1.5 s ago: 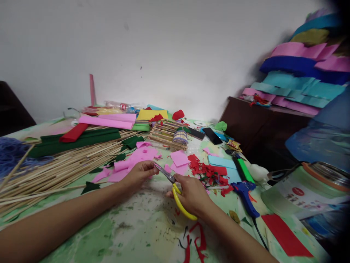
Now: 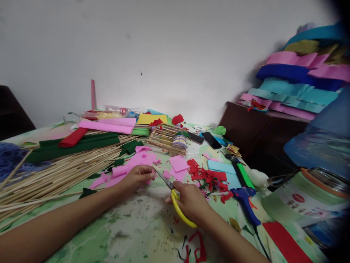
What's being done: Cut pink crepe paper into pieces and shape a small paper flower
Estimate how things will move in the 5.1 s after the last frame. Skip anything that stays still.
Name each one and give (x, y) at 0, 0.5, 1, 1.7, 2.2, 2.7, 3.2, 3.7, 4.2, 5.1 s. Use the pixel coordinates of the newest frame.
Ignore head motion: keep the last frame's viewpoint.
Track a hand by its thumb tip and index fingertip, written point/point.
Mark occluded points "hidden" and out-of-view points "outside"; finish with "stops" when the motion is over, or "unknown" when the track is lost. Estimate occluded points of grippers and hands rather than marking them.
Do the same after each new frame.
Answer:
yellow-handled scissors: (174, 193) (175, 189) (173, 190) (174, 192) (173, 190) (175, 189) (174, 191) (180, 183) (189, 177) (175, 185)
small pink paper cutout: (154, 173) (156, 169) (156, 172) (156, 173) (154, 170) (154, 169) (153, 168) (155, 172) (160, 184) (155, 180)
pink crepe paper square: hidden hidden hidden hidden hidden hidden hidden hidden (194, 198) (201, 193)
left hand: (157, 174)/(155, 176) (157, 171)/(156, 171) (159, 174)/(159, 172) (159, 175)/(159, 175) (158, 173)/(159, 175) (157, 172)/(156, 175) (156, 172)/(156, 170) (158, 173)/(156, 171) (163, 191)/(162, 181) (163, 184)/(161, 182)
right hand: (168, 196)/(175, 194) (168, 194)/(174, 180) (165, 197)/(171, 181) (165, 198)/(173, 188) (167, 196)/(175, 191) (168, 193)/(176, 190) (166, 196)/(172, 182) (177, 186)/(183, 179) (189, 177)/(193, 168) (172, 187)/(174, 170)

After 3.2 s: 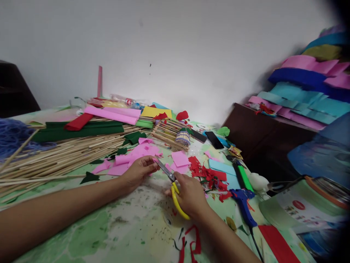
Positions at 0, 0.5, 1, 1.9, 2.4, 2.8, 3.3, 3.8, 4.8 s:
yellow-handled scissors: (174, 185) (181, 178) (189, 172) (175, 175) (180, 179) (181, 176) (177, 181) (176, 181) (188, 170)
small pink paper cutout: (156, 161) (158, 165) (162, 177) (158, 175) (167, 182) (166, 168) (160, 170) (161, 168) (165, 167)
pink crepe paper square: hidden hidden (193, 194) (202, 189) stops
left hand: (159, 165)/(158, 163) (160, 166)/(159, 164) (164, 184)/(164, 174) (166, 177)/(163, 175) (172, 180)/(171, 179) (165, 169)/(164, 168) stops
right hand: (167, 189)/(173, 176) (178, 180)/(184, 174) (189, 173)/(194, 165) (173, 181)/(176, 164) (173, 182)/(178, 168) (176, 183)/(181, 168) (173, 188)/(177, 174) (173, 188)/(176, 176) (186, 174)/(191, 167)

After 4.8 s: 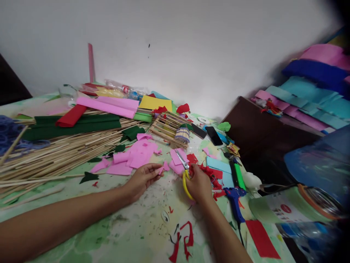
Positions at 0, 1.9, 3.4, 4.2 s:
yellow-handled scissors: (186, 172) (198, 168) (198, 173) (198, 173)
pink crepe paper sheet: (178, 157) hidden (161, 189) (161, 186)
right hand: (184, 173)/(190, 166) (199, 170)/(202, 160) (171, 193)/(166, 190) (173, 195)/(171, 198)

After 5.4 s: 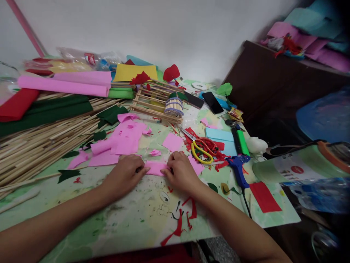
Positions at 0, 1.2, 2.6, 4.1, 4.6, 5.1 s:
pink crepe paper sheet: (155, 168) (158, 166) (160, 166) (159, 165) (161, 163) (161, 163)
left hand: (149, 168)/(141, 174) (152, 163)/(143, 170) (153, 160)/(148, 163) (161, 164)/(161, 170) (154, 159)/(154, 168) (152, 158)/(154, 164)
right hand: (162, 170)/(168, 172) (166, 166)/(170, 171) (168, 169)/(170, 164) (159, 174)/(162, 169) (164, 169)/(167, 179) (165, 165)/(168, 177)

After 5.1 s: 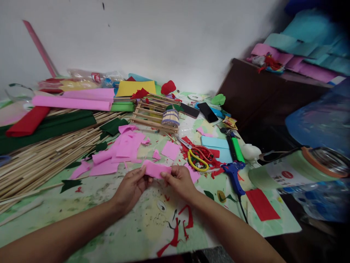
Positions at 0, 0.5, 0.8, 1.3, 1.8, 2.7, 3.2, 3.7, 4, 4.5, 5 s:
pink crepe paper sheet: (157, 171) (156, 171) (155, 176) (159, 170) (153, 166) (170, 161) (160, 171) (155, 168) (153, 172) (155, 173) (160, 175)
left hand: (148, 167)/(151, 172) (152, 173)/(150, 179) (157, 177)/(153, 188) (160, 172)/(156, 181) (157, 168)/(151, 181) (150, 162)/(153, 167) (155, 170)/(149, 176) (148, 163)/(141, 171) (148, 166)/(139, 171) (149, 167)/(150, 163) (151, 174)/(151, 175)
right hand: (161, 173)/(164, 185) (163, 171)/(169, 184) (165, 169)/(174, 181) (157, 180)/(157, 185) (184, 155)/(182, 165) (174, 159)/(178, 165) (166, 166)/(172, 173) (174, 159)/(172, 159) (155, 188)/(150, 173) (161, 175)/(157, 176) (165, 171)/(165, 175)

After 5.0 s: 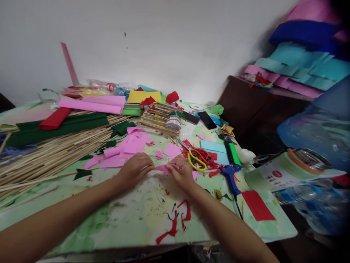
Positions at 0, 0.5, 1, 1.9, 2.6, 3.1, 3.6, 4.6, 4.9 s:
left hand: (154, 167)/(154, 169) (157, 171)/(157, 173) (152, 169)/(157, 170) (152, 191)/(161, 176) (150, 194)/(161, 184) (157, 193)/(161, 183) (157, 194)/(160, 184) (151, 196)/(163, 190) (150, 197)/(161, 190)
right hand: (167, 164)/(167, 169) (165, 165)/(166, 169) (161, 182)/(161, 185) (160, 180)/(164, 180) (164, 181)/(166, 180) (164, 168)/(166, 171) (165, 168)/(168, 170) (162, 169)/(168, 167) (162, 170)/(170, 157)

